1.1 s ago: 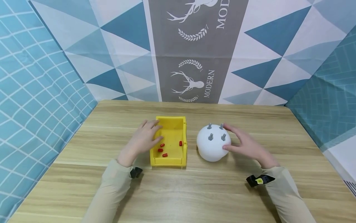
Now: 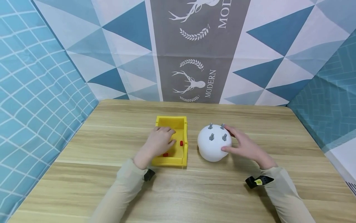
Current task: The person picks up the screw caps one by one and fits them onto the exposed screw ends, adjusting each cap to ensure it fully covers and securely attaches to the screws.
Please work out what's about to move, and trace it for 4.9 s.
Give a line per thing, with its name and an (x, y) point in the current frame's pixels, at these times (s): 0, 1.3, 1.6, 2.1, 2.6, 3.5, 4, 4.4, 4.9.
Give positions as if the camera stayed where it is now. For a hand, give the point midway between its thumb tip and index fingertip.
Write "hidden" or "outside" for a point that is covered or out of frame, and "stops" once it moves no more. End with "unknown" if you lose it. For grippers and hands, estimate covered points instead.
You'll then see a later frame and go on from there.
left hand: (172, 137) (178, 146) (179, 146) (176, 145) (176, 146) (177, 148) (177, 146) stops

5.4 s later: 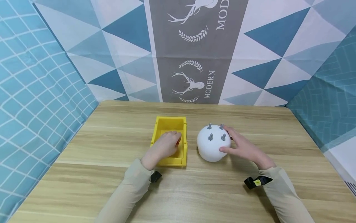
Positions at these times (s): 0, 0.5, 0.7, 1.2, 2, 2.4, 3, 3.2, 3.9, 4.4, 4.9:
small red screw cap: (178, 142) (177, 142) (177, 142) (178, 141) (180, 137) (181, 135) (186, 132) (187, 132) (196, 129) (198, 125) (201, 125)
left hand: (174, 144) (173, 142) (173, 142) (174, 142) (178, 139) (179, 137) (184, 133) (186, 133) (194, 131) (198, 128) (201, 127)

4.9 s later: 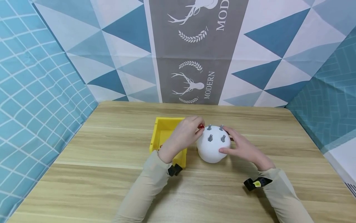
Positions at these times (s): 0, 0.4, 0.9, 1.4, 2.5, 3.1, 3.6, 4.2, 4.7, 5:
small red screw cap: (201, 126) (205, 125) (209, 125) (213, 124) (218, 123) (220, 123) (221, 123) stops
left hand: (201, 128) (205, 128) (208, 127) (212, 127) (216, 125) (218, 125) (220, 124) stops

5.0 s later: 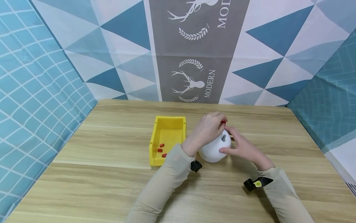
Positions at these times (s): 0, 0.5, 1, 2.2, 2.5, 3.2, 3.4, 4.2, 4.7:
left hand: (223, 123) (224, 123) (223, 123) (223, 124) (223, 125) (222, 126) (222, 126) (221, 122) (214, 122)

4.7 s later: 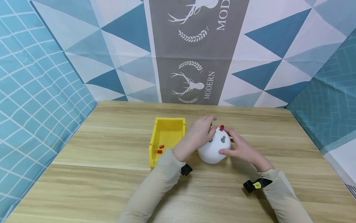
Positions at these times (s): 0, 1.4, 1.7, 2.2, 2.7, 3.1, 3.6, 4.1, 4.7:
left hand: (214, 123) (186, 128) (182, 128) (172, 130) (167, 136) (165, 141) (163, 146) stops

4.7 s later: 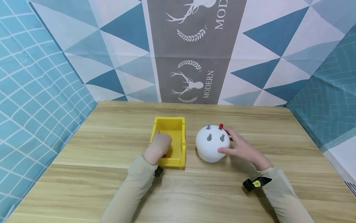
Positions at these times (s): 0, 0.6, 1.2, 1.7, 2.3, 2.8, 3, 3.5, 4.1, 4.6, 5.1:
small red screw cap: hidden hidden hidden hidden hidden hidden hidden (173, 135) (177, 131) (181, 126) (182, 129)
left hand: (162, 146) (162, 147) (161, 147) (163, 144) (162, 141) (164, 141) (167, 140) (168, 136) (171, 132) (174, 128) (176, 130)

